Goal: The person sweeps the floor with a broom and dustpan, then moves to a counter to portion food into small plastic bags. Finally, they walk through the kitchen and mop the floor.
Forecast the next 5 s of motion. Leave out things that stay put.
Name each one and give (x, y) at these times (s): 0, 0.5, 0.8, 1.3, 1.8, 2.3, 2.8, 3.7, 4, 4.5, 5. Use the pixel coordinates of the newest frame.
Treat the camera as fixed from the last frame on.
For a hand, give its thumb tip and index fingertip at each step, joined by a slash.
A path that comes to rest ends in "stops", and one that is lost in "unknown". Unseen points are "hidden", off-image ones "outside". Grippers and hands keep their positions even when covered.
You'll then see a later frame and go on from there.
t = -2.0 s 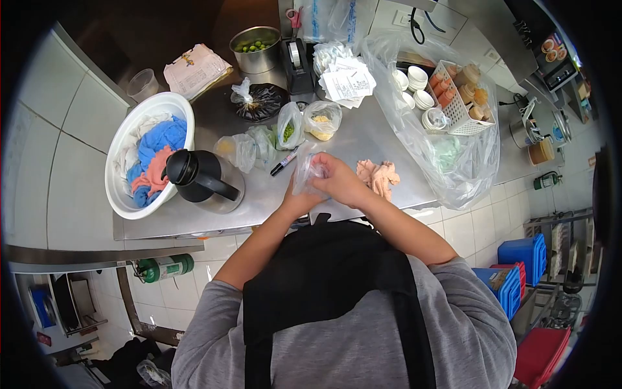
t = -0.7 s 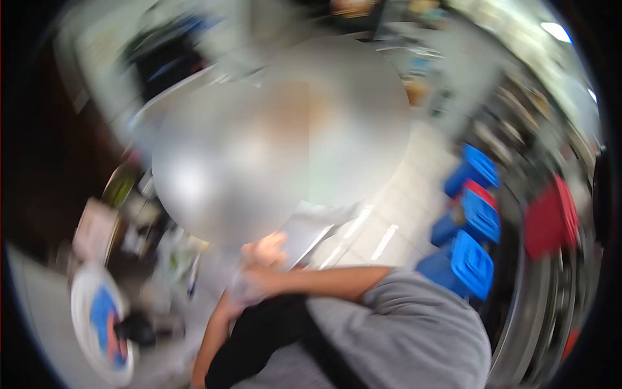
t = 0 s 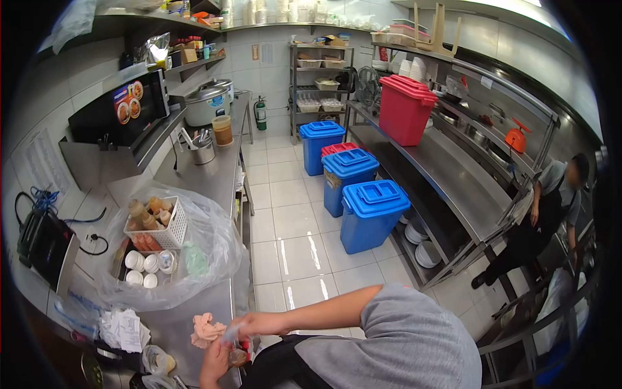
small plastic bag of brown food: (236, 350) (227, 358) (200, 364) (228, 361) (232, 346) (232, 356) (144, 295) hidden hidden hidden hidden
left hand: (233, 340)/(234, 339) (208, 347)/(210, 346) (195, 358)/(198, 361) (224, 354)/(218, 356) (229, 347)/(224, 346) (231, 355)/(224, 356) outside/(157, 384) outside/(146, 381) outside/(130, 382) outside/(133, 369) outside/(134, 367)
right hand: (250, 348)/(244, 341) (217, 350)/(217, 348) (213, 365)/(214, 358) (221, 347)/(223, 354) (239, 346)/(232, 342) (220, 349)/(230, 345) (129, 270)/(136, 275) outside (138, 387)/(126, 379) outside/(143, 387) (133, 355)/(135, 374)

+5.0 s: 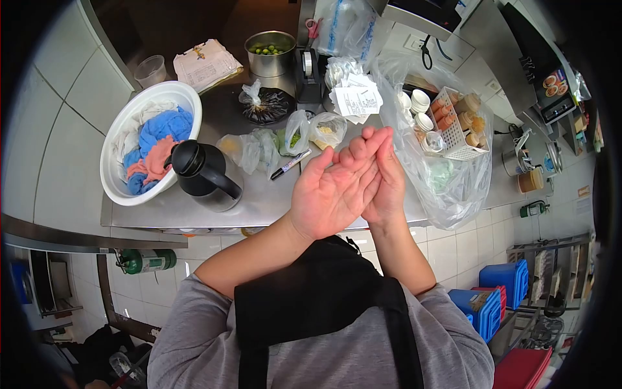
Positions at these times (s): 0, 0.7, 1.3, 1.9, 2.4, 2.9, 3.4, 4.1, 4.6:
small plastic bag of chopped green onions: (295, 134) (295, 134) (295, 134) (290, 139) (311, 183) (283, 202) (261, 211) (280, 213) (294, 215)
small plastic bag of pale greens: (266, 148) (266, 148) (266, 148) (266, 148) (266, 148) (266, 148) (272, 134) (284, 177) (299, 208)
left hand: (322, 139)/(382, 130) (369, 169)/(371, 129) (314, 163)/(327, 169) (273, 170)/(281, 178) (319, 182)/(322, 163) (290, 198)/(296, 203) (252, 210)/(260, 196) (307, 173)/(305, 143) (307, 187)/(310, 180)
right hand: (398, 132)/(365, 128) (426, 141)/(355, 110) (313, 179)/(300, 163) (297, 138)/(286, 117) (313, 172)/(297, 162) (309, 126)/(309, 123) (282, 103)/(276, 105) (273, 134)/(263, 137) (299, 188)/(289, 178)

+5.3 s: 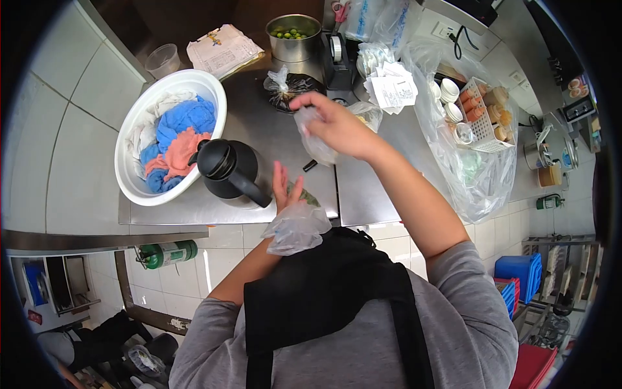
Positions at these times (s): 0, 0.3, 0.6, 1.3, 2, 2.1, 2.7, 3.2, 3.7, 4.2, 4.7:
small plastic bag of chopped green onions: (302, 209) (319, 210) (334, 204) (323, 200) (327, 197) (334, 200) (332, 200) (326, 199) (333, 202) (348, 203) (339, 218)
small plastic bag of pale greens: (296, 219) (314, 214) (330, 200) (317, 190) (325, 189) (336, 191) (344, 202) (335, 200) (343, 203) (357, 205) (351, 221)
small plastic bag of yellow-orange food: (316, 138) (332, 197) (349, 195) (333, 181) (338, 181) (348, 185) (351, 192) (335, 187) hidden hidden hidden
small plastic bag of pale yellow food: (366, 117) (366, 117) (366, 117) (357, 120) (356, 167) (358, 174) (364, 171) (360, 196) (363, 208) (368, 216) (353, 204)
left hand: (296, 177)/(275, 160) (320, 163)/(343, 166) (345, 194)/(349, 176) (328, 179)/(331, 169) (348, 175)/(346, 161) (360, 169)/(361, 162) (349, 175)/(349, 163) (347, 177)/(348, 163) (348, 182)/(341, 168) (355, 188)/(354, 190) (353, 185)/(354, 175)
right hand: (308, 123)/(297, 104) (331, 179)/(322, 160) (369, 187)/(373, 160) (363, 114)/(377, 102) (383, 150)/(376, 132) (362, 160)/(357, 150) (352, 155)/(346, 154) (341, 183)/(337, 181) (342, 173)/(339, 166) (353, 177)/(346, 165) (356, 194)/(355, 182)

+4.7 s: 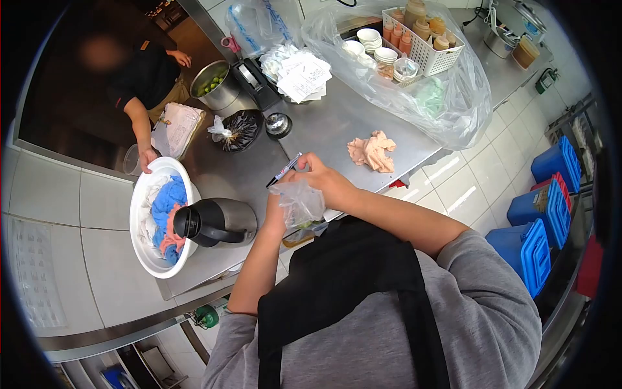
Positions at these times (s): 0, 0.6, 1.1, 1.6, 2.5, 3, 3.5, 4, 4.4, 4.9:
small plastic bag of chopped green onions: (303, 220) (322, 210) (321, 216) (328, 208) (325, 213) (316, 215) (315, 216) (326, 210) (325, 202) (300, 197)
small plastic bag of pale greens: (311, 218) (326, 206) (332, 212) (339, 202) (347, 206) (346, 207) (343, 206) (335, 205) (336, 200) (301, 188)
small plastic bag of yellow-orange food: hidden (306, 184) (305, 203) (314, 201) hidden hidden hidden hidden hidden (285, 185)
small plastic bag of pale yellow food: (305, 202) (319, 178) (330, 187) (314, 189) hidden hidden hidden hidden hidden (289, 171)
left hand: (304, 184)/(302, 174) (310, 193)/(302, 182) (292, 180)/(291, 182) (303, 175)/(306, 175) (334, 186)/(335, 182) (321, 172)/(320, 174) (318, 191)/(317, 194) (323, 181)/(319, 175) (313, 185)/(313, 171) (267, 181)/(269, 177)
right hand: (302, 193)/(295, 183) (320, 185)/(315, 174) (349, 201)/(342, 195) (328, 172)/(322, 167) (320, 180)/(318, 179) (320, 182)/(322, 183) (322, 169)/(324, 171) (318, 176)/(323, 172) (320, 175)/(327, 172) (349, 164)/(341, 148)

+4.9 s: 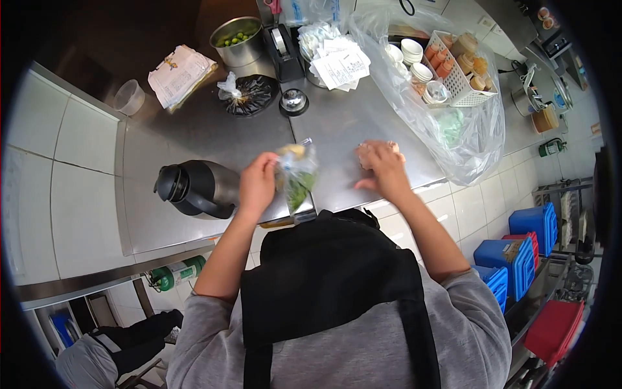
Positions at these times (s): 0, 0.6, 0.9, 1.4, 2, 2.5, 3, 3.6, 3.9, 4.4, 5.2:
small plastic bag of chopped green onions: (299, 185) (276, 152) (267, 162) (267, 162) (267, 162) (267, 162) (267, 162) (267, 162) (267, 162) hidden hidden
small plastic bag of pale greens: (303, 176) (273, 143) (271, 148) (271, 148) (271, 148) (271, 148) (271, 148) hidden hidden hidden hidden
small plastic bag of yellow-orange food: (286, 167) (246, 155) (246, 167) (246, 167) (246, 167) (246, 167) (246, 167) hidden hidden hidden hidden
small plastic bag of pale yellow food: (294, 154) (249, 141) (244, 146) (244, 146) (244, 146) (244, 146) (244, 146) hidden hidden hidden hidden
crumpled peach cloth: (380, 153) (389, 146) (369, 182) (306, 178) (282, 183) (216, 222) (311, 175) (284, 198) (284, 198) hidden hidden
steel thermos jug with black lid and handle: (198, 188) (198, 188) (198, 188) (192, 185) (158, 173) (158, 173) (158, 173) (158, 173) (158, 173) (158, 173) hidden
left hand: (273, 159)/(275, 155) (285, 173)/(291, 162) (269, 202)/(267, 189) (214, 203)/(211, 187) (145, 200)/(145, 193) (222, 232)/(198, 216) (208, 260)/(204, 246) (154, 351)/(153, 348) (135, 355)/(131, 353) (76, 349)/(76, 341) (109, 351)/(110, 349)
right hand: (363, 167)/(361, 150) (391, 149)/(387, 142) (367, 189)/(372, 173) (308, 181)/(304, 170) (261, 177)/(267, 180) (227, 212)/(226, 215) (313, 224)/(314, 196) (194, 307)/(180, 296) (163, 304)/(153, 295) (91, 323)/(95, 320) (103, 289)/(106, 285)

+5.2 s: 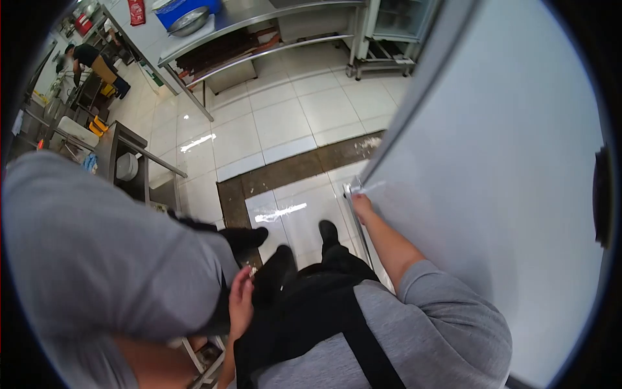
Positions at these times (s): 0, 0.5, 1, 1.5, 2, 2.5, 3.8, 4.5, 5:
left hand: (248, 280)/(247, 267) (201, 192)/(200, 188) (116, 37)/(120, 41) (114, 24)/(113, 29) (92, 45)/(91, 46) (97, 104)/(97, 107) (105, 92)/(107, 92) (104, 56)/(105, 54) (111, 53)/(111, 53)
right hand: (352, 189)/(355, 190) (225, 115)/(226, 113) (312, 87)/(313, 88) (120, 25)/(118, 27) (95, 59)/(96, 62) (91, 61)/(91, 63) (89, 58)/(87, 60) (109, 30)/(108, 31) (115, 31)/(114, 32)

